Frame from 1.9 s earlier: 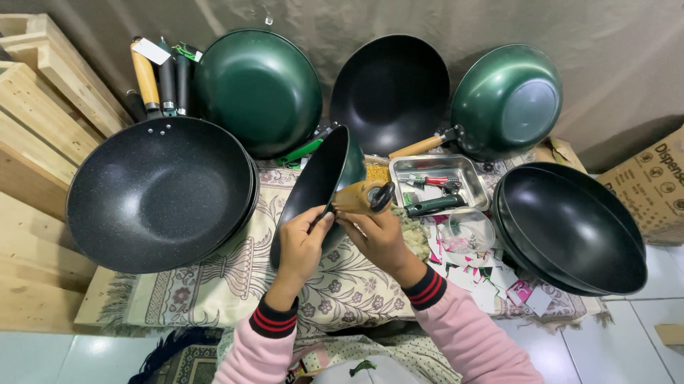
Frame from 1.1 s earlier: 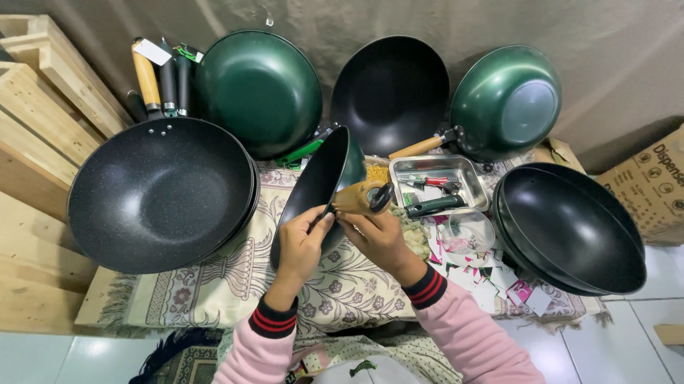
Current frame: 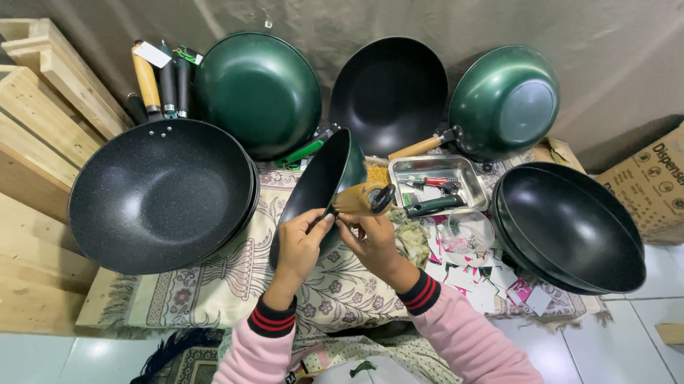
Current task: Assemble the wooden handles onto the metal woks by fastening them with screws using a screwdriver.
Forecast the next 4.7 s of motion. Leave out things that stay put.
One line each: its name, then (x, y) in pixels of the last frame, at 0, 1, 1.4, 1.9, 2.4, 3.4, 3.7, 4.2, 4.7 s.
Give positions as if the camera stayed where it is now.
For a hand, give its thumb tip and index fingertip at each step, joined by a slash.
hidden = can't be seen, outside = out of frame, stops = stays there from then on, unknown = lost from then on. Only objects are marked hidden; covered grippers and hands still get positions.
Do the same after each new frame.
green and black wok with wooden handle: (318, 195) (325, 196) (327, 209) (349, 253) (358, 286) (362, 268) (375, 277) (378, 289) (378, 289)
screwdriver with stars-and-stripes grip: (431, 181) (431, 181) (431, 181) (431, 181) (431, 181) (431, 181) (431, 181) (434, 218) hidden
left hand: (328, 216)/(338, 215) (328, 215)/(334, 221) (340, 213)/(345, 209) (382, 208)/(381, 190) (328, 221)/(320, 193) (320, 207)/(315, 204) (332, 207)/(329, 189) (413, 223)/(412, 219) (381, 227)/(386, 221)
right hand: (342, 220)/(341, 214) (340, 219)/(340, 213) (344, 218)/(350, 210) (389, 239)/(384, 194) (392, 227)/(375, 210) (377, 201)/(373, 198) (388, 195)/(388, 192) (427, 215)/(422, 212) (445, 193)/(449, 192)

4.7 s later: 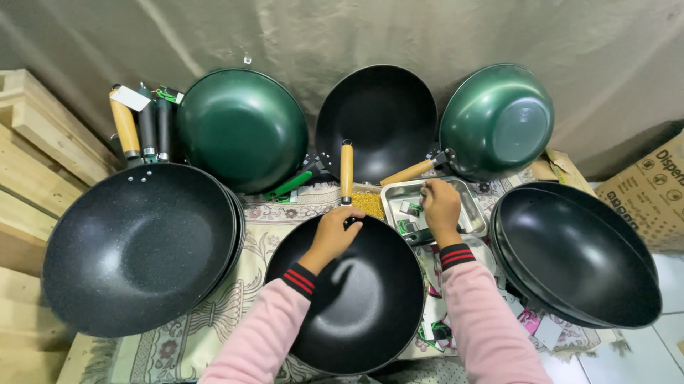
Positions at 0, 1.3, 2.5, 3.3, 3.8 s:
left hand: (359, 223)/(363, 217) (342, 253)/(340, 245) (343, 265)/(337, 241) (342, 262)/(331, 237) (344, 263)/(333, 232)
right hand: (422, 187)/(426, 186) (328, 239)/(332, 244) (328, 233)/(333, 242) (326, 245)/(338, 248) (325, 245)/(337, 250)

